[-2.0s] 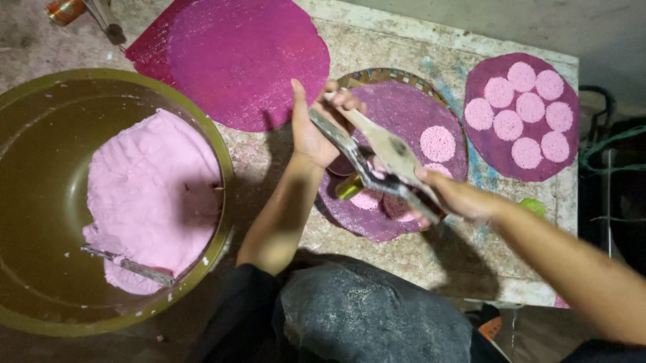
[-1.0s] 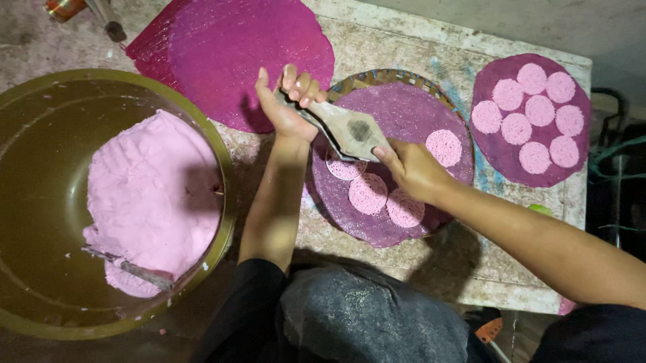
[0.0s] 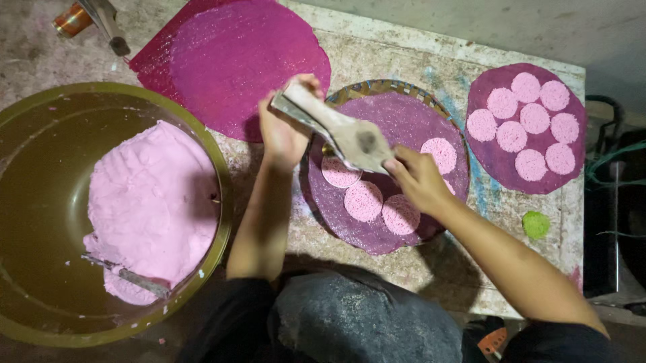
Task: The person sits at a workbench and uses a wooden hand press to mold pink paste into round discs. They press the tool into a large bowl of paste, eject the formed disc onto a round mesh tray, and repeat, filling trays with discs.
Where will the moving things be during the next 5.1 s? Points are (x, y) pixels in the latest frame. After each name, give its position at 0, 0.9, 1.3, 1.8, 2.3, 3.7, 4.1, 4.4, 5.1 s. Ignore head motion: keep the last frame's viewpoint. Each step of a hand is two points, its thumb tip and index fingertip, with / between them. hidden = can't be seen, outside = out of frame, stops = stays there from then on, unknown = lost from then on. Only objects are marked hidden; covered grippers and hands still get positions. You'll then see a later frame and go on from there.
wooden hand press: (355, 143) (488, 176) (344, 338) outside outside (19, 274) (30, 256) (21, 263) (36, 249)
paste-covered spatula knife: (127, 275) (127, 275) (127, 275) (127, 275) (127, 275) (104, 235) (51, 280) (20, 298) (27, 286)
white ring mold: (341, 167) (367, 130) (357, 127) stops
left hand: (277, 89)/(308, 87) (383, 165)/(391, 97) (329, 326)/(346, 302) outside/(157, 356) (8, 299)/(10, 289) (51, 288)/outside (65, 265)/(11, 238) (45, 272)/outside (68, 257)/(44, 230)
right hand: (383, 160)/(390, 167) (484, 225)/(466, 224) outside/(407, 305) outside/(280, 358) (103, 250)/(92, 217) (111, 246)/(105, 231) (103, 277)/(86, 267) (46, 303)/(35, 290) (72, 288)/(58, 272)

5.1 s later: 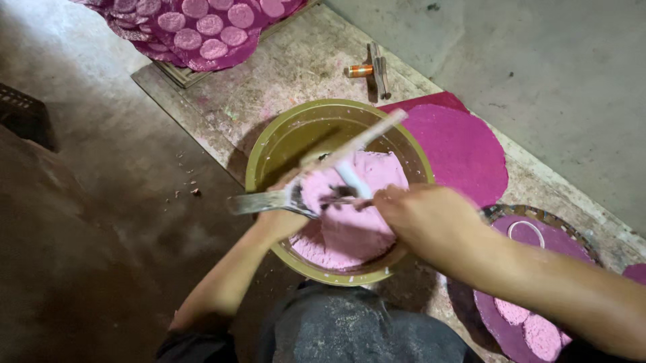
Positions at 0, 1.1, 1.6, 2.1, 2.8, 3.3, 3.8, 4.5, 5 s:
wooden hand press: (311, 182) (307, 174) (301, 164) (281, 133) (256, 114) (444, 257) (532, 340) outside outside
paste-covered spatula knife: (348, 201) (343, 188) (349, 192) (335, 194) (312, 221) (309, 226) (307, 231) stops
left hand: (321, 198)/(325, 174) (314, 183)/(307, 155) (311, 179)/(299, 140) (299, 150)/(281, 121) (280, 148)/(279, 139) (413, 282)/(416, 262) outside (523, 229)/(515, 222) (481, 270)/(470, 239)
right hand: (388, 218)/(381, 204) (381, 206)/(381, 198) (388, 207)/(373, 187) (358, 217)/(348, 194) (346, 229)/(335, 203) (549, 254)/(494, 207) outside/(616, 340) outside outside

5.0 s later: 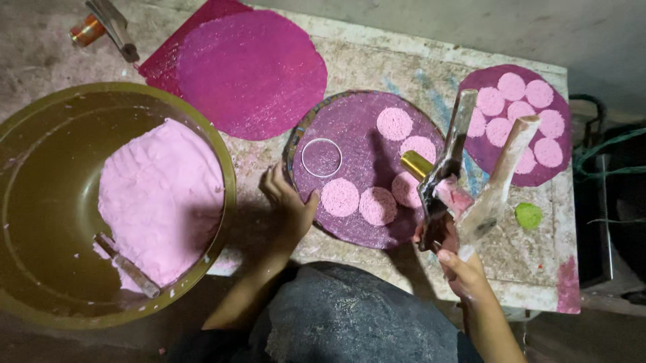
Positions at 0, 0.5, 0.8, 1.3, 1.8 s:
wooden hand press: (459, 197) (446, 194) (427, 192) (371, 201) (355, 171)
round woven tray with purple mesh: (367, 169) (363, 168) (375, 168) (372, 156) (372, 156)
left hand: (315, 187)/(292, 164) (295, 167)/(280, 143) (312, 204)/(301, 185) (293, 145)/(329, 113) (279, 119)/(289, 117)
right hand: (442, 255)/(431, 212) (431, 252)/(422, 211) (427, 249)/(410, 215) (422, 221)/(391, 243) (395, 182)/(397, 219)

